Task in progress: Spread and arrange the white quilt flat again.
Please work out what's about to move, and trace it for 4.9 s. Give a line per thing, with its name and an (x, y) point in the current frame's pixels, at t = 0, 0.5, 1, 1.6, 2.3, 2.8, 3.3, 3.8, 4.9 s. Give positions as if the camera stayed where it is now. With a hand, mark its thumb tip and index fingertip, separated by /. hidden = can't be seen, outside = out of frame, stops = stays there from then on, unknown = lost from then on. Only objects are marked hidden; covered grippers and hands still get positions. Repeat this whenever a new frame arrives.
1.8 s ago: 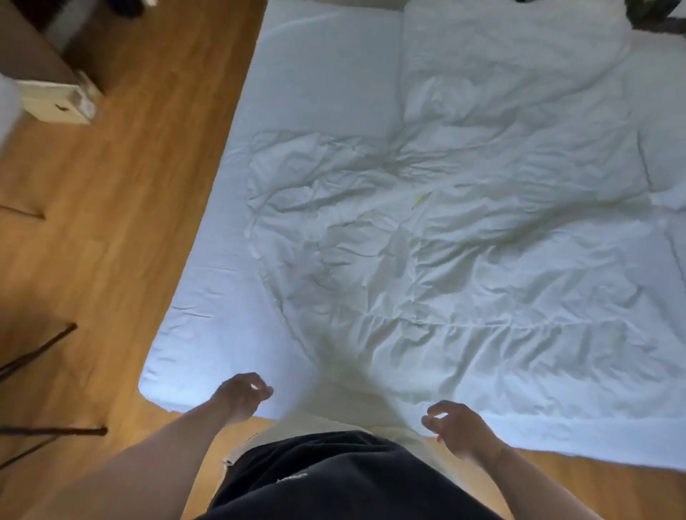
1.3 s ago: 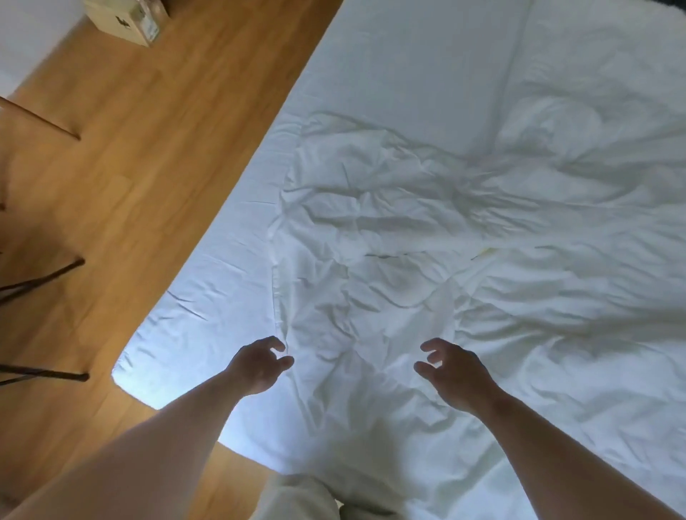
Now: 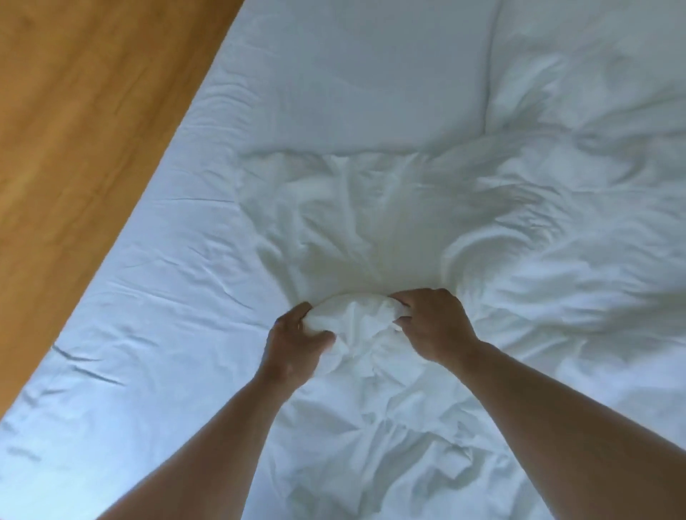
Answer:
white quilt: (498, 268) outside outside outside outside outside outside outside outside
left hand: (334, 337)/(326, 326) (506, 436)/(498, 441) outside outside outside outside outside outside outside
right hand: (397, 317)/(385, 306) outside outside outside outside outside outside outside outside

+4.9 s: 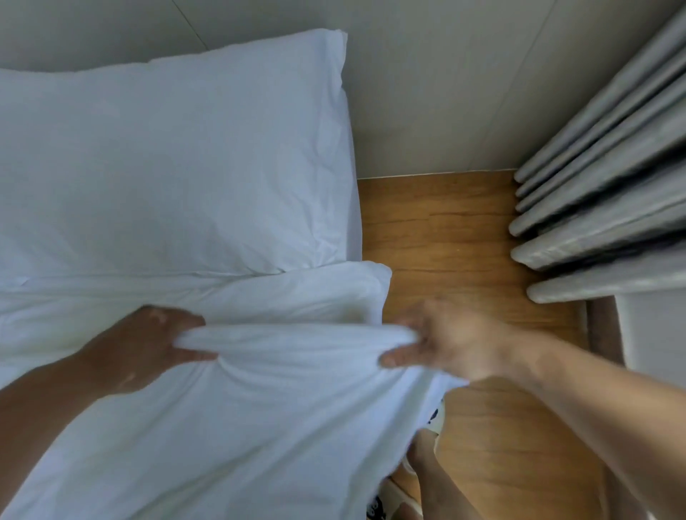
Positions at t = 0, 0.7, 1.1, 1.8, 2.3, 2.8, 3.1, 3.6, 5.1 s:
white quilt: (214, 397) (224, 370) (89, 460) outside outside outside outside outside outside
left hand: (212, 338)/(203, 345) (197, 287)/(195, 271) (222, 364)/(168, 338) (75, 342)/(41, 342) (60, 349)/(30, 350) outside outside outside outside
right hand: (381, 367)/(407, 359) (355, 284)/(368, 285) (340, 314)/(326, 274) (38, 316)/(35, 288) outside/(7, 297) outside outside outside (127, 507)/(102, 472)

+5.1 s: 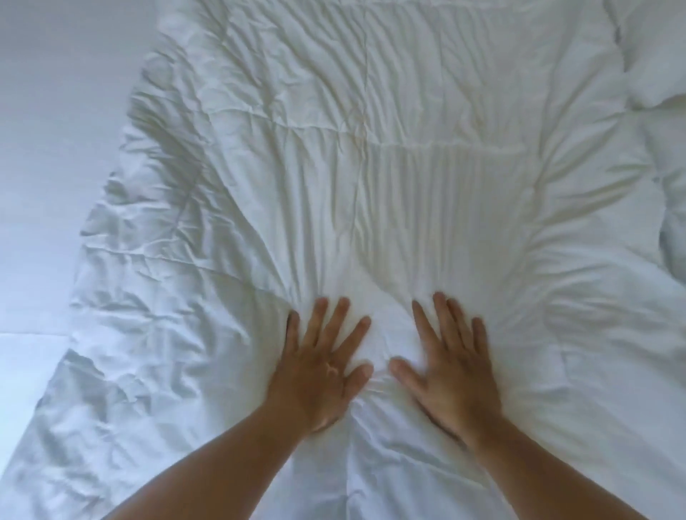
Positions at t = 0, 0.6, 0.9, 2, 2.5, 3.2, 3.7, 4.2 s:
white quilt: (364, 236) (143, 455) outside outside outside hidden hidden hidden
left hand: (368, 364)/(363, 320) (42, 497)/(9, 440) (45, 517)/(65, 462) outside outside outside unknown
right hand: (394, 358)/(416, 304) (343, 482)/(389, 422) outside/(94, 427) outside outside outside unknown

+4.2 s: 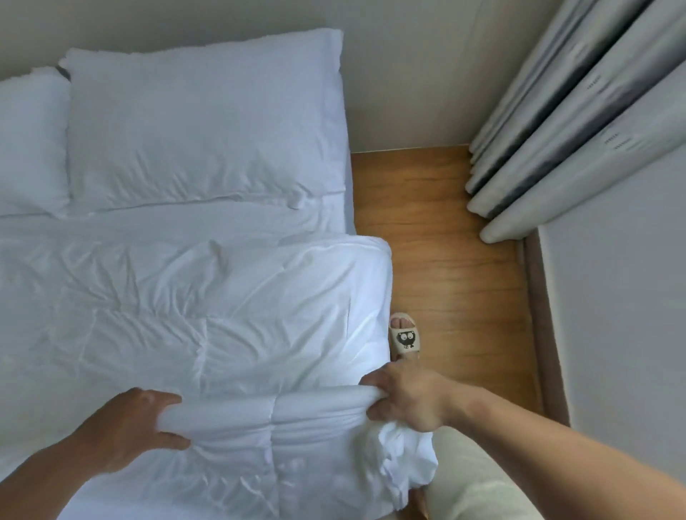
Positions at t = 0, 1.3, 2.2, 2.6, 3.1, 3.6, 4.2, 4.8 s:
white quilt: (204, 343) (268, 290) (205, 324) (229, 320) outside stops
left hand: (196, 448)/(184, 417) (241, 238)/(217, 216) (196, 399)/(165, 421) (278, 394)/(253, 379) outside outside outside outside
right hand: (373, 414)/(379, 408) (354, 228)/(354, 216) (237, 369)/(219, 341) (296, 387)/(275, 359) (404, 477)/(370, 438) outside outside outside

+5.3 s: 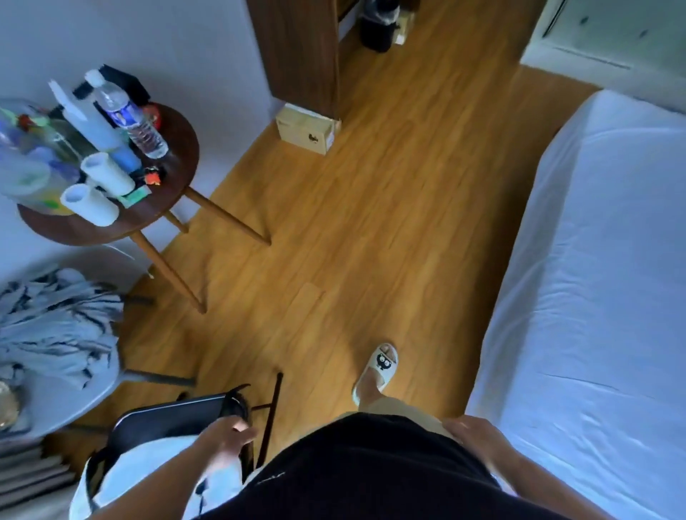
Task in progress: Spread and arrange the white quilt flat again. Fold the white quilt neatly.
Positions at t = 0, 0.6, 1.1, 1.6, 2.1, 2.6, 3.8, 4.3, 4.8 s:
left hand: (252, 437)/(243, 436) (394, 192)/(387, 199) (459, 83)/(448, 90) (524, 6)/(515, 14) outside outside outside outside outside
right hand: (445, 430)/(449, 442) (520, 232)/(521, 236) (568, 131)/(568, 136) (614, 46)/(612, 54) (655, 10)/(649, 16) outside outside outside outside

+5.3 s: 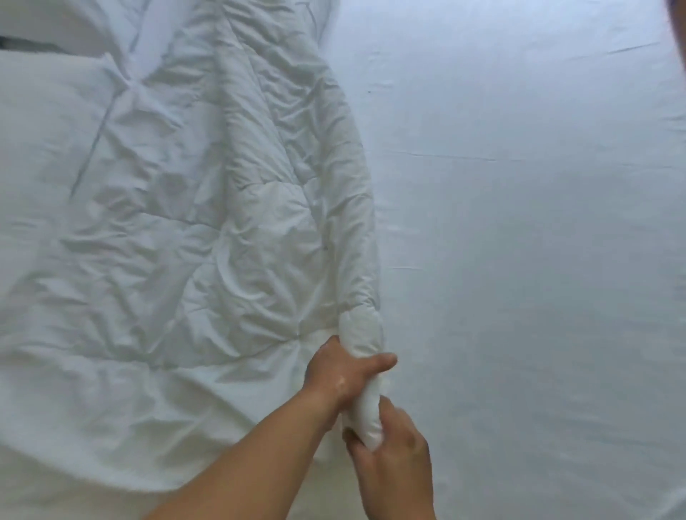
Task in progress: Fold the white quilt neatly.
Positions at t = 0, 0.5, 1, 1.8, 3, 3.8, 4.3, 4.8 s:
white quilt: (225, 257) (202, 249) (200, 238) (193, 286) (256, 305) (251, 308) (203, 315) (138, 384)
left hand: (402, 353)/(368, 345) (68, 402)/(76, 368) outside outside outside outside outside outside
right hand: (345, 438)/(357, 404) (118, 445)/(147, 399) (101, 418)/(131, 386) (101, 464)/(166, 417) outside/(285, 517) outside outside outside

